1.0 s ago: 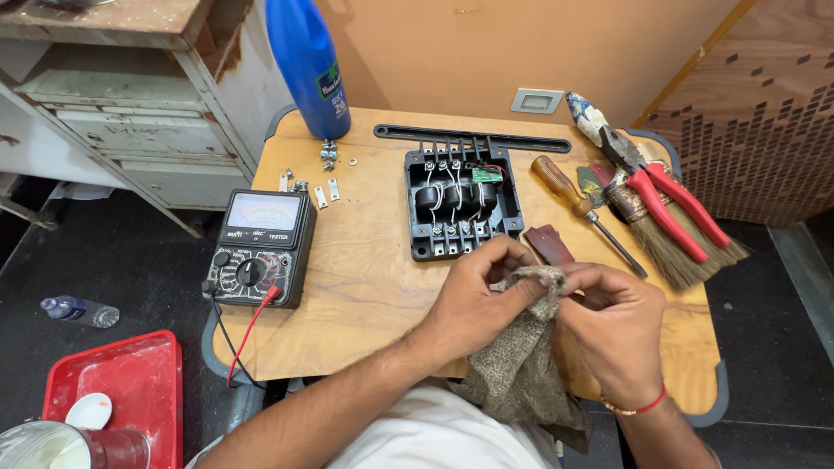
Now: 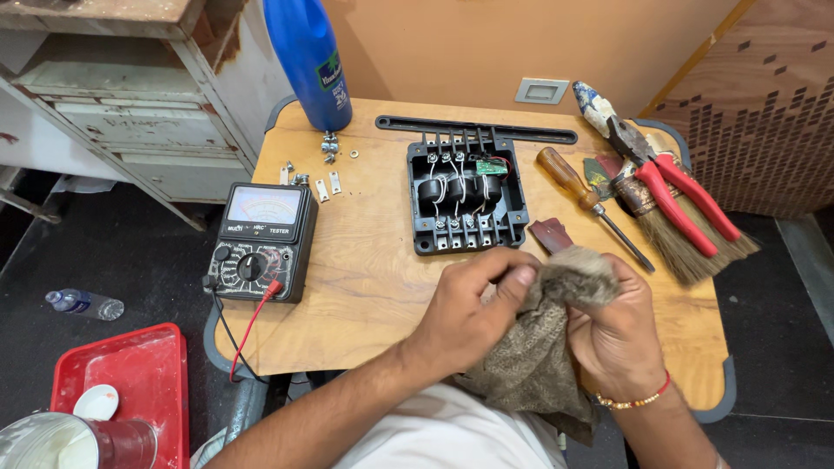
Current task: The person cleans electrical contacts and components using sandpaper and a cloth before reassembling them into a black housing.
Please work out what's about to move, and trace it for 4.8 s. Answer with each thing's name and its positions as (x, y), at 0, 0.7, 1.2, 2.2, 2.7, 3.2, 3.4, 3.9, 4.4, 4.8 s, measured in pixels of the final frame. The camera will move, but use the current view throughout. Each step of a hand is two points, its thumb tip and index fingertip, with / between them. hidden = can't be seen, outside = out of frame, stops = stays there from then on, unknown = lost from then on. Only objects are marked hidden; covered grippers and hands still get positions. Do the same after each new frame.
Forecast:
grey-brown cloth rag: (537, 345) (544, 342) (517, 358) (531, 327) (531, 321) (547, 331) (542, 319) (541, 318) (523, 328) (548, 337)
small metal terminal screw: hidden (545, 275) (530, 286) (508, 274) (523, 279) (539, 285) (527, 269) (539, 274) (545, 281) (551, 287)
left hand: (531, 276)/(537, 268) (529, 289)/(541, 267) (500, 286)/(512, 281) (503, 274)/(506, 276) (509, 261)/(512, 257) (533, 282)/(537, 284) (524, 267)/(521, 275) (526, 274)/(525, 276) (522, 275)/(527, 276) (539, 287)/(540, 287)
right hand: (573, 284)/(581, 264) (570, 295)/(583, 269) (538, 326)/(540, 320) (552, 269)/(560, 257) (532, 271)/(544, 248) (559, 271)/(559, 262) (554, 271)/(554, 249) (562, 260)/(563, 255) (538, 265)/(532, 254) (576, 257)/(573, 271)

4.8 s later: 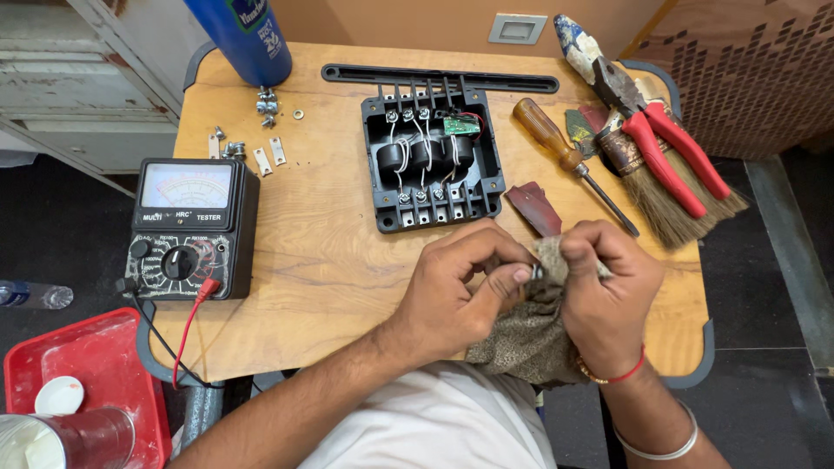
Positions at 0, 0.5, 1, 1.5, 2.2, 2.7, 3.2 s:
grey-brown cloth rag: (532, 328) (533, 328) (534, 326) (522, 347) (523, 358) (612, 312) (623, 257)
small metal terminal screw: (536, 272) (510, 237) (516, 252) hidden hidden (463, 234) (473, 266)
left hand: (521, 273)/(522, 273) (497, 243)/(504, 235) (506, 256)/(515, 252) (502, 273)/(512, 274) (524, 320)/(529, 313) (449, 240)/(464, 242) (465, 264)/(469, 270)
right hand: (564, 233)/(560, 249) (574, 229)/(561, 223) (559, 268)/(551, 224) (527, 277)/(518, 263) (526, 243)/(507, 250) (724, 157)/(722, 132) (484, 281)/(485, 254)

